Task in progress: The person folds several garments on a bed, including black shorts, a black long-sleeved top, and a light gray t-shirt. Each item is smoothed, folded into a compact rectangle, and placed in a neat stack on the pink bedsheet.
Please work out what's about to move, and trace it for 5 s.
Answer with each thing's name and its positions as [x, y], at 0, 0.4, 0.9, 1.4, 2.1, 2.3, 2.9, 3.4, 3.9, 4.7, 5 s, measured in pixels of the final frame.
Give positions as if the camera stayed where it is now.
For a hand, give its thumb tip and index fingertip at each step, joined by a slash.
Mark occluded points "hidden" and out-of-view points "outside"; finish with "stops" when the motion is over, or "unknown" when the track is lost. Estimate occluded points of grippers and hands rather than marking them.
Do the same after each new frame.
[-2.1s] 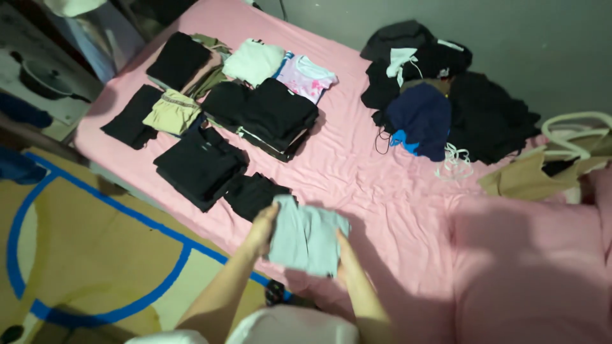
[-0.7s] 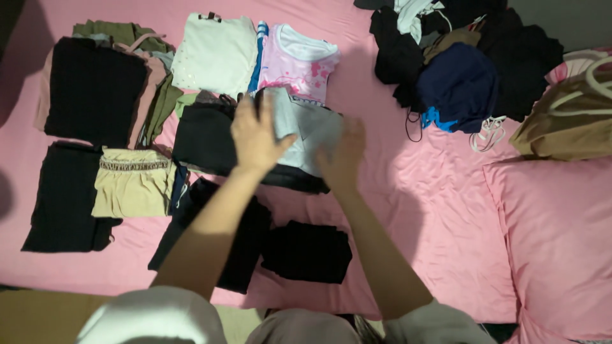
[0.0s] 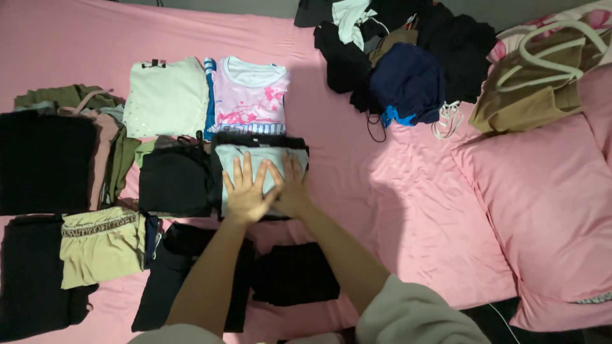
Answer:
folded light gray t-shirt: [260, 174] [263, 173] [251, 172] [230, 156] stops
black short-sleeved top: [342, 61] [342, 61] [342, 61] [342, 61] [364, 93] [371, 137] [477, 336] outside outside outside outside
left hand: [279, 191]/[264, 161] [281, 191]/[266, 162] [294, 176]/[283, 150] [334, 120]/[324, 104] [345, 109]/[341, 99] [346, 148]/[343, 131] [473, 303]/[465, 275] outside outside outside/[423, 318] outside
right hand: [263, 200]/[269, 162] [265, 202]/[271, 165] [341, 181]/[357, 150] [372, 192]/[402, 160] [369, 193]/[398, 164] [380, 194]/[399, 167] [536, 263]/[509, 260] outside outside outside outside

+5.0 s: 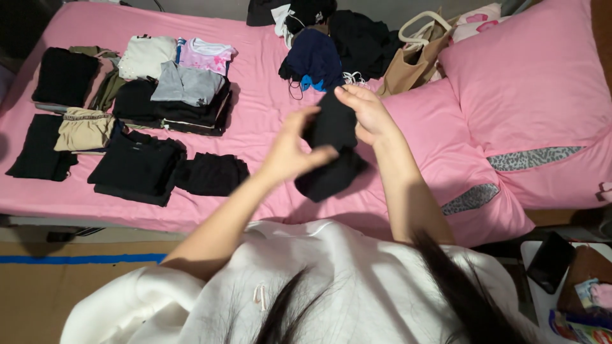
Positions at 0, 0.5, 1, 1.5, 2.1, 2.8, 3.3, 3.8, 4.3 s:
black short-sleeved top: [333, 143] [308, 133] [297, 127] [278, 125] [284, 139] [297, 133] [299, 146] [368, 127] [316, 130]
left hand: [328, 150]/[315, 109] [301, 99]/[309, 93] [277, 84]/[289, 87] [249, 88]/[262, 94] [258, 94]/[272, 98] [237, 104]/[238, 99] [256, 117]/[255, 117] [321, 152]/[319, 141] [269, 177]/[266, 168]
right hand: [339, 89]/[335, 95] [356, 110]/[344, 99] [318, 137]/[310, 130] [314, 138]/[314, 137] [309, 151]/[309, 142] [359, 119]/[367, 109] [368, 111]/[372, 107] [417, 83]/[418, 80] [281, 125]/[276, 109]

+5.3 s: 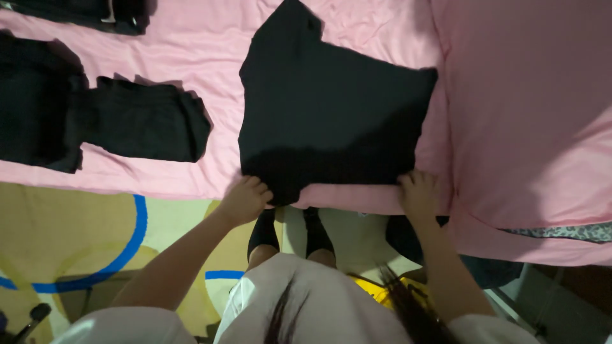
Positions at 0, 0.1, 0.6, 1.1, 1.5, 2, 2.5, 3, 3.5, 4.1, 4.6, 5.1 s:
black short-sleeved top: [330, 117] [328, 115] [329, 99] [332, 120] [331, 120] [334, 145] [331, 132] [308, 125] [304, 131] [279, 126] [275, 126] [256, 113]
left hand: [270, 207]/[266, 200] [271, 200]/[264, 194] [261, 141]/[246, 129] [261, 150]/[240, 129] [283, 58]/[272, 21] [251, 148]/[267, 138] [291, 130]/[285, 80] [333, 121]/[338, 115] [339, 138]/[326, 109] [276, 126]/[275, 114] [270, 141]/[257, 111] [247, 117]/[245, 107]
right hand: [403, 184]/[402, 176] [403, 184]/[404, 176] [410, 139]/[419, 135] [412, 153]/[421, 138] [411, 104]/[416, 91] [424, 170]/[425, 154] [413, 128]/[427, 133] [358, 142]/[370, 132] [355, 139]/[371, 121] [292, 149]/[288, 127] [270, 154]/[279, 111] [260, 122]/[264, 103]

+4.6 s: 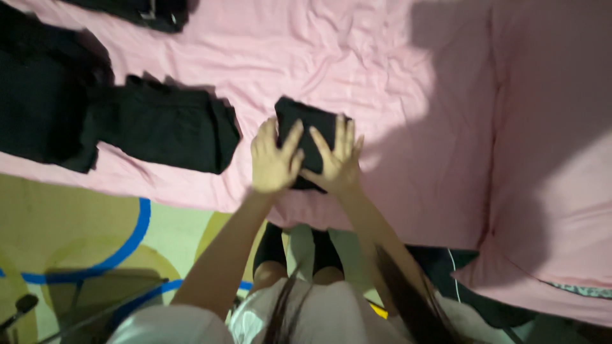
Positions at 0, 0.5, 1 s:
black short-sleeved top: [310, 141] [291, 124] [162, 100]
left hand: [302, 156]/[294, 124] [281, 127]/[277, 114] [20, 115]/[114, 51]
right hand: [299, 170]/[317, 127] [295, 136]/[302, 116] [251, 118]/[273, 62]

